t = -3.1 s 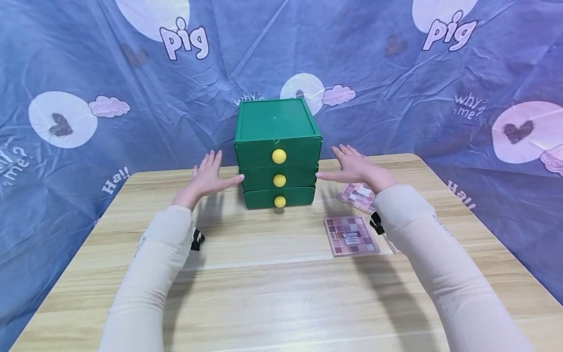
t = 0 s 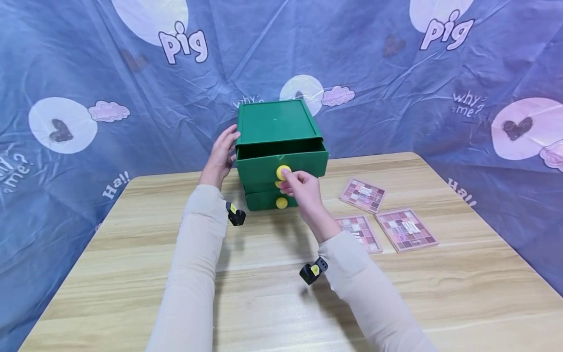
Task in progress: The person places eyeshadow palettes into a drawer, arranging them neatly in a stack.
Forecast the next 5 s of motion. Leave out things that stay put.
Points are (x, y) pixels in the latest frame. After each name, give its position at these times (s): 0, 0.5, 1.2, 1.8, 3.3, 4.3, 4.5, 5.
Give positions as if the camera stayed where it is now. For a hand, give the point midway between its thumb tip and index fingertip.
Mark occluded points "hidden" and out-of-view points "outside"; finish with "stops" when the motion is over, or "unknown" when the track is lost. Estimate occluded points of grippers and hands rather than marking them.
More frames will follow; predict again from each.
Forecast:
green drawer with yellow knob: (282, 165) (283, 170) (286, 178) (288, 184) (287, 188) stops
right hand: (289, 175) (291, 185) (294, 199) (297, 212) (297, 227) (342, 229) (353, 227) (364, 237)

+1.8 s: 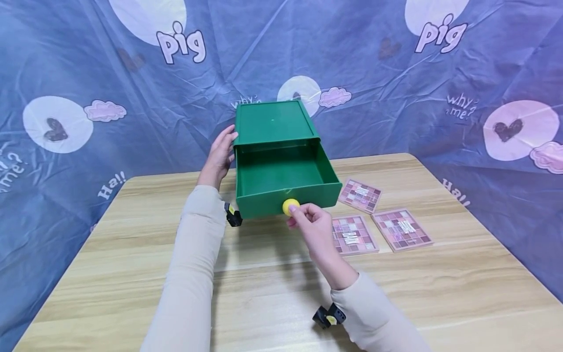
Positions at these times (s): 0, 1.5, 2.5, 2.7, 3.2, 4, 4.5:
right hand: (296, 212) (296, 226) (340, 228) (350, 227) (361, 237) (363, 237) (365, 234)

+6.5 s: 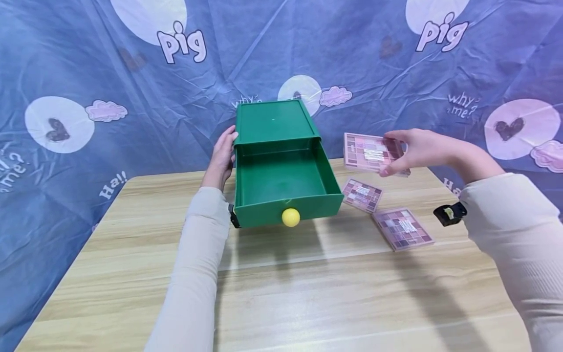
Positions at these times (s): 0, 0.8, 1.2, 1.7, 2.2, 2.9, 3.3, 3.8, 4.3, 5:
pink eyeshadow palette: (375, 154) (322, 154) (297, 163) (277, 180) (269, 187) stops
right hand: (392, 151) (338, 151) (310, 161) (290, 178) (281, 186) (281, 190) (282, 181) (313, 143) (362, 150) (398, 185)

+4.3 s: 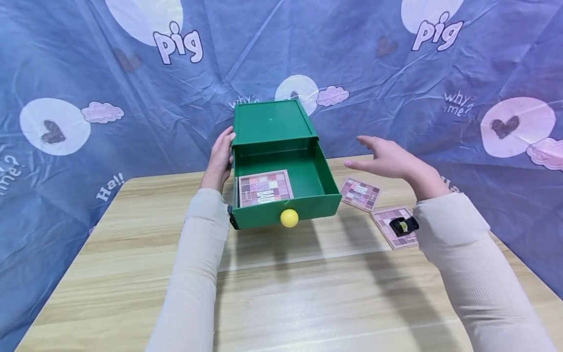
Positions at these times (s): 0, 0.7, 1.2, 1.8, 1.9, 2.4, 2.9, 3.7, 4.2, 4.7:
pink eyeshadow palette: (399, 228) (399, 228) (399, 228) (399, 228) (399, 228) (400, 227) (397, 226) (401, 215) (396, 186) (386, 168)
right hand: (359, 149) (395, 184) (409, 208) (409, 226) (408, 230) (408, 235) (408, 240) (415, 222) (414, 196) (403, 177)

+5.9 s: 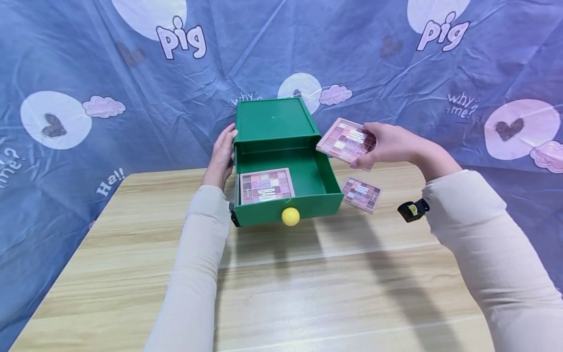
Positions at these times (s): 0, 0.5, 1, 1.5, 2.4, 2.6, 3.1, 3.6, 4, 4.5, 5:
pink eyeshadow palette: (349, 144) (316, 143) (289, 155) (277, 172) (267, 184) stops
right hand: (362, 151) (330, 145) (302, 156) (287, 175) (278, 182) (277, 182) (275, 184) (275, 180) (283, 163) (320, 132) (352, 138)

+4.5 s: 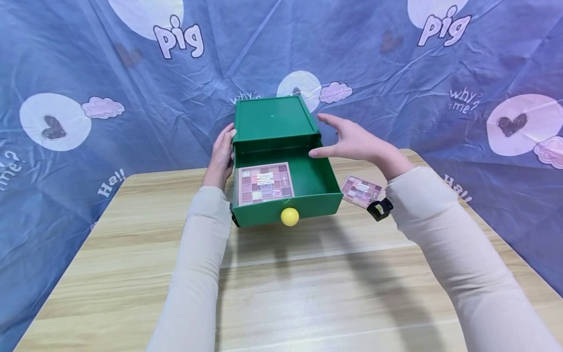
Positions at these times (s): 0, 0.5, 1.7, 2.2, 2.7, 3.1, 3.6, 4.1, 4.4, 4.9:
pink eyeshadow palette: (361, 192) (361, 192) (361, 192) (361, 192) (359, 190) (360, 192) (361, 192) (368, 182) (370, 174) (373, 155)
right hand: (320, 131) (352, 137) (367, 186) (372, 194) (373, 200) (373, 202) (380, 197) (385, 190) (388, 184) (393, 168)

